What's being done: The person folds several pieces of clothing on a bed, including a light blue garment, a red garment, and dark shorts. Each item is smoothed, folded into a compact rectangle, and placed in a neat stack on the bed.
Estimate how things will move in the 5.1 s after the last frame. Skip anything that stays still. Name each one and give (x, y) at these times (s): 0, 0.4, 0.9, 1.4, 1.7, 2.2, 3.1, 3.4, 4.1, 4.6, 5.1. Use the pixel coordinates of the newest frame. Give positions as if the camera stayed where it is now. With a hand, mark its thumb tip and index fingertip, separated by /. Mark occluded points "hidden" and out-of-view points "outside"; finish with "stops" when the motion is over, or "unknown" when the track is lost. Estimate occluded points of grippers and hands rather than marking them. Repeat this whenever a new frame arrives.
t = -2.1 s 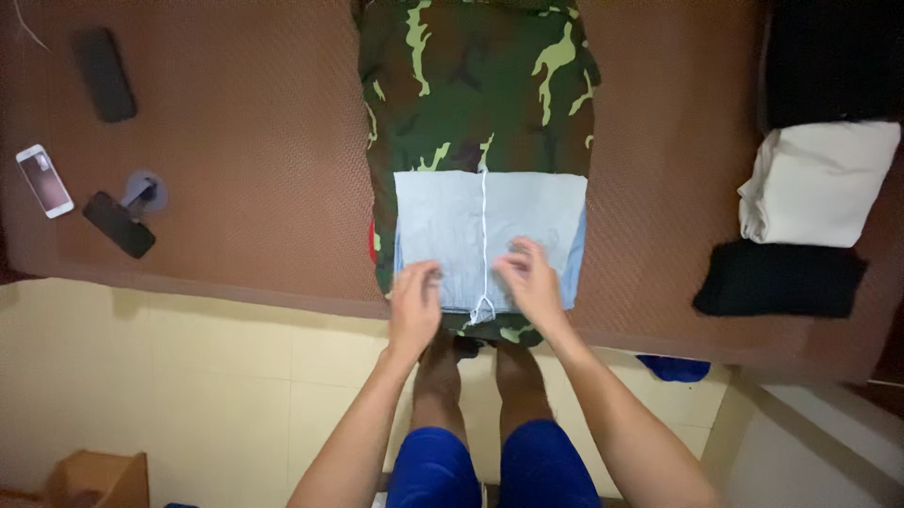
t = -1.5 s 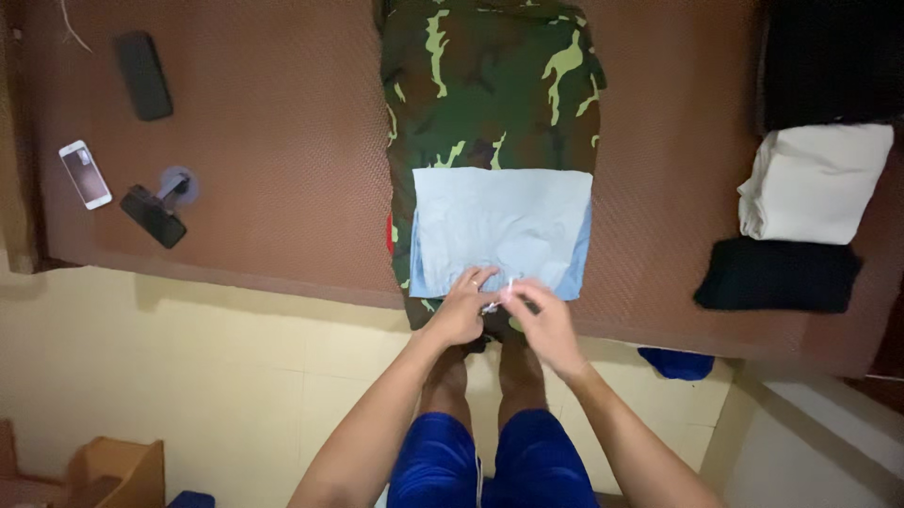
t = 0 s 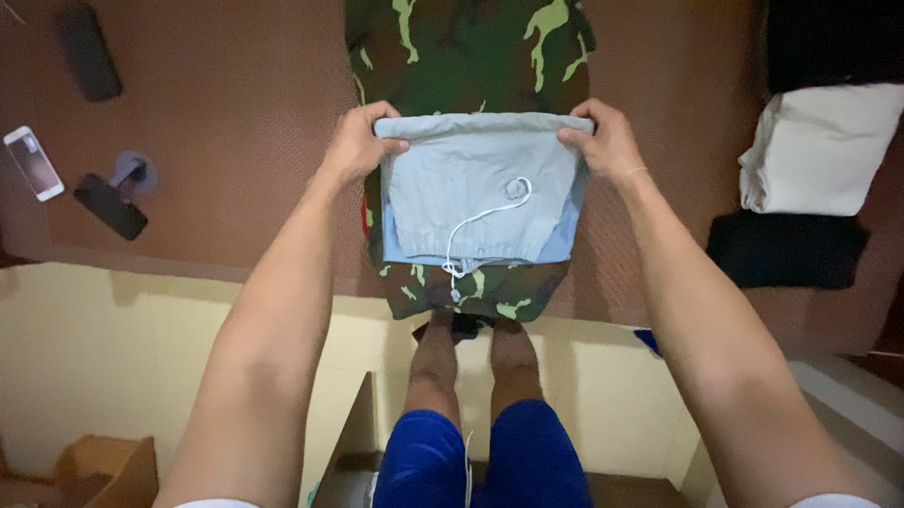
light blue drawstring shorts: (483, 186) (480, 242) (482, 240) (481, 236) (481, 236) (474, 238) (486, 184) (480, 182) (487, 185) (509, 159) (510, 161)
left hand: (401, 149)/(395, 136) (389, 269)/(401, 262) (450, 277)/(454, 257) (470, 231)/(452, 194) (428, 229)/(396, 196) (513, 258)/(503, 217) (391, 216)/(433, 205) (400, 231)/(418, 218) (417, 236)/(428, 229) (463, 182)/(448, 192) (490, 203)/(482, 162)
right hand: (562, 136)/(571, 128) (574, 278)/(564, 263) (532, 263)/(538, 254) (510, 233)/(530, 198) (540, 230)/(574, 201) (538, 237)/(563, 238) (424, 276)/(437, 241) (468, 200)/(474, 168) (447, 229)/(439, 195) (489, 212)/(493, 186) (490, 176)/(501, 158)

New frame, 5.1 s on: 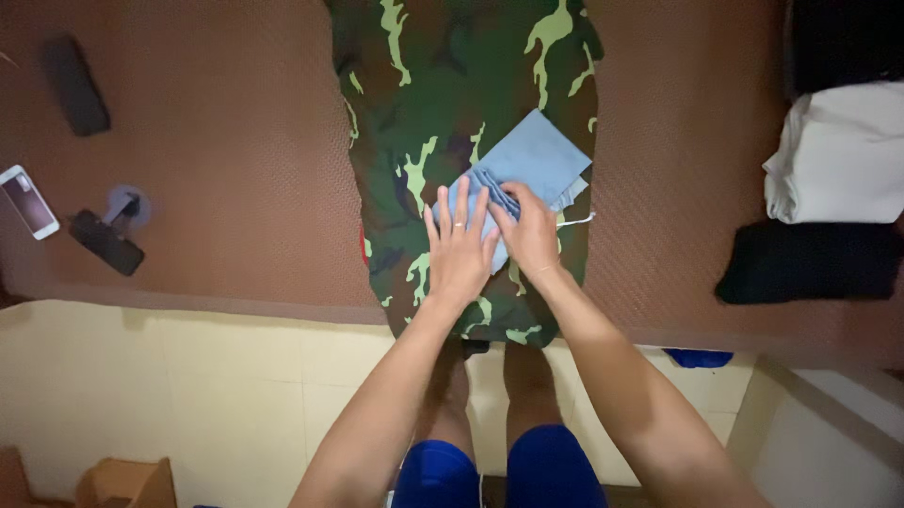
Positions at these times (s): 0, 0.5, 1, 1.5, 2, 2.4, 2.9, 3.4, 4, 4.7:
light blue drawstring shorts: (514, 188) (515, 180) (538, 174) (539, 168) (550, 165) (541, 175) (500, 317) outside outside outside
left hand: (494, 232)/(484, 189) (473, 223)/(456, 183) (526, 202)/(495, 160) (527, 164)/(495, 135) (546, 143)/(514, 104) (543, 157)/(511, 133) (462, 296)/(466, 243) (342, 484)/(343, 375) outside/(328, 492) outside
right hand: (493, 202)/(504, 182) (477, 228)/(491, 183) (581, 160)/(533, 166) (606, 154)/(551, 162) (567, 162)/(598, 150) (565, 166)/(577, 151) (628, 321)/(571, 292) outside outside outside

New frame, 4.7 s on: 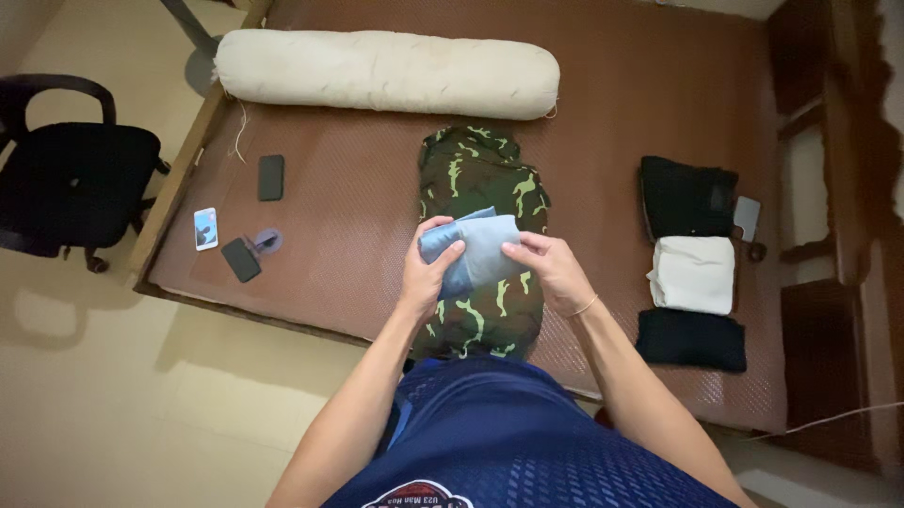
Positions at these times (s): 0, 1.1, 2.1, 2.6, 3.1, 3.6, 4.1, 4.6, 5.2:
light blue drawstring shorts: (472, 253) (474, 240) (490, 252) (517, 276) (602, 303) (715, 356) (761, 349) stops
left hand: (463, 245)/(451, 222) (455, 225)/(454, 204) (472, 231)/(483, 219) (536, 236)/(531, 244) (617, 260)/(608, 265) (730, 332)/(713, 339) (750, 334)/(723, 325) (720, 355)/(699, 350) (696, 383)/(694, 378)
right hand: (508, 248)/(497, 246) (521, 230)/(519, 221) (505, 231)/(513, 228) (540, 247)/(572, 232) (640, 295)/(653, 294) (734, 350)/(731, 348) (766, 362)/(765, 365) (765, 360)/(802, 386) (731, 350)/(751, 339)

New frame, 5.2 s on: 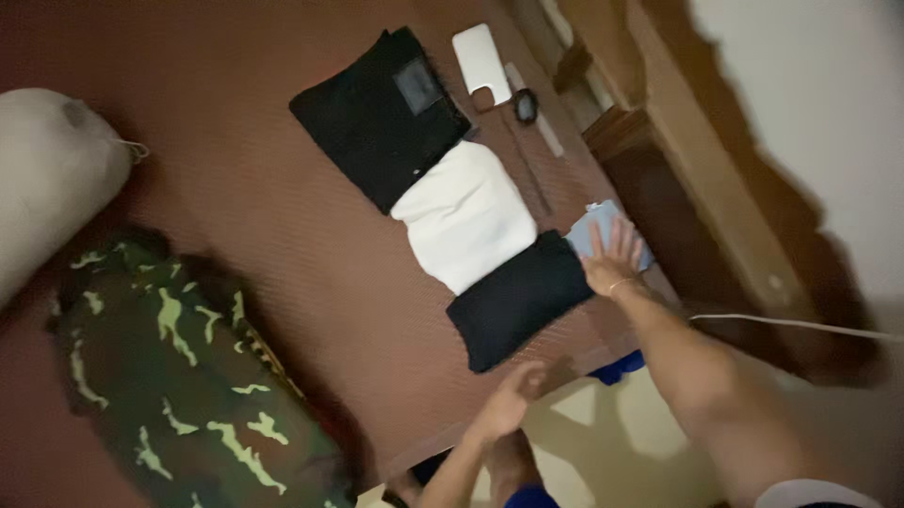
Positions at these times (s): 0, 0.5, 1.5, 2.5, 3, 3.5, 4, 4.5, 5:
left hand: (542, 389)/(544, 368) (383, 454)/(387, 433) outside outside outside outside outside outside outside
right hand: (582, 254)/(596, 219) (430, 443)/(428, 409) outside outside outside outside outside outside outside

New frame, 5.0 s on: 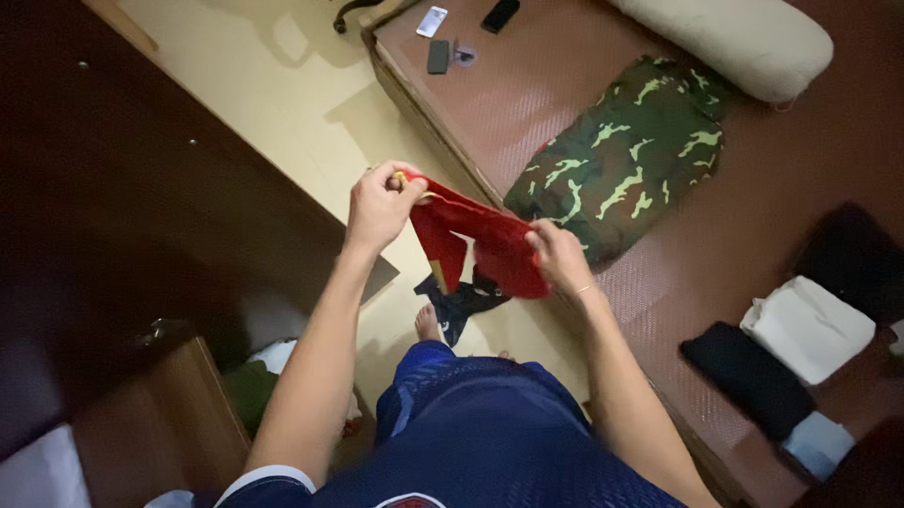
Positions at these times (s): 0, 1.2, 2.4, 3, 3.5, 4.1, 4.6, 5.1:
red shorts with yellow trim: (477, 237) (500, 248) (500, 255) (500, 277) (503, 300) (514, 286) (521, 278) (518, 291)
left hand: (422, 186)/(418, 179) (395, 175)/(384, 169) (368, 192)/(390, 187) (393, 232)/(381, 229) (407, 282)/(409, 259) (414, 245)/(422, 238) (407, 233)/(398, 236) (457, 256)/(452, 260)
right hand: (530, 237)/(532, 229) (585, 255)/(604, 261) (632, 253)/(637, 243) (632, 260)/(641, 242) (627, 285)/(616, 275) (627, 282)/(629, 280) (654, 268)/(641, 261) (592, 270)/(593, 273)

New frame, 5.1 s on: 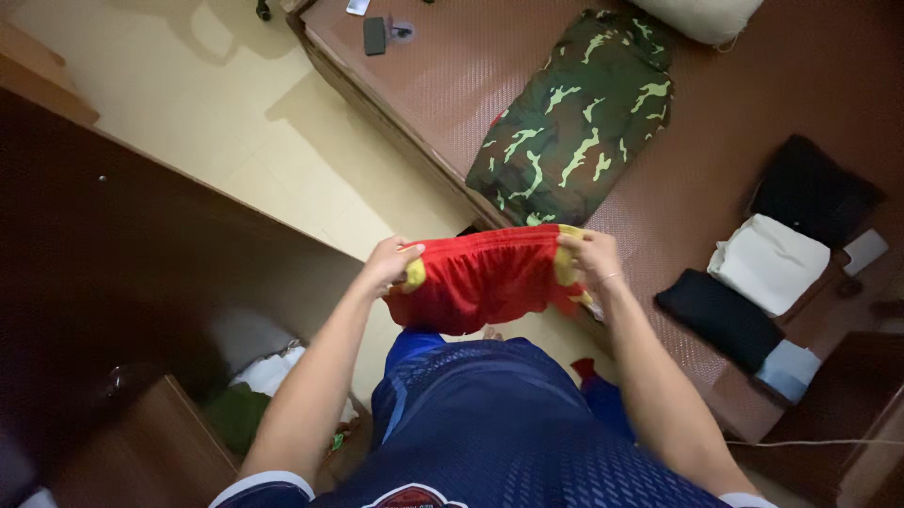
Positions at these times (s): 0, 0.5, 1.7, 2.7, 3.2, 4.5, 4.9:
red shorts with yellow trim: (487, 277) (472, 224) (571, 141) (616, 4) (614, 21) (637, 8) (583, 122)
left hand: (422, 248)/(417, 252) (474, 230)/(478, 228) (529, 111)/(533, 87) outside (560, 38)/(563, 26) (568, 28)/(581, 11) (501, 147)/(511, 142)
right hand: (559, 241)/(561, 244) (473, 264)/(474, 235) (635, 133)/(644, 114) outside (630, 84)/(638, 69) (650, 79)/(657, 57) (562, 195)/(566, 183)

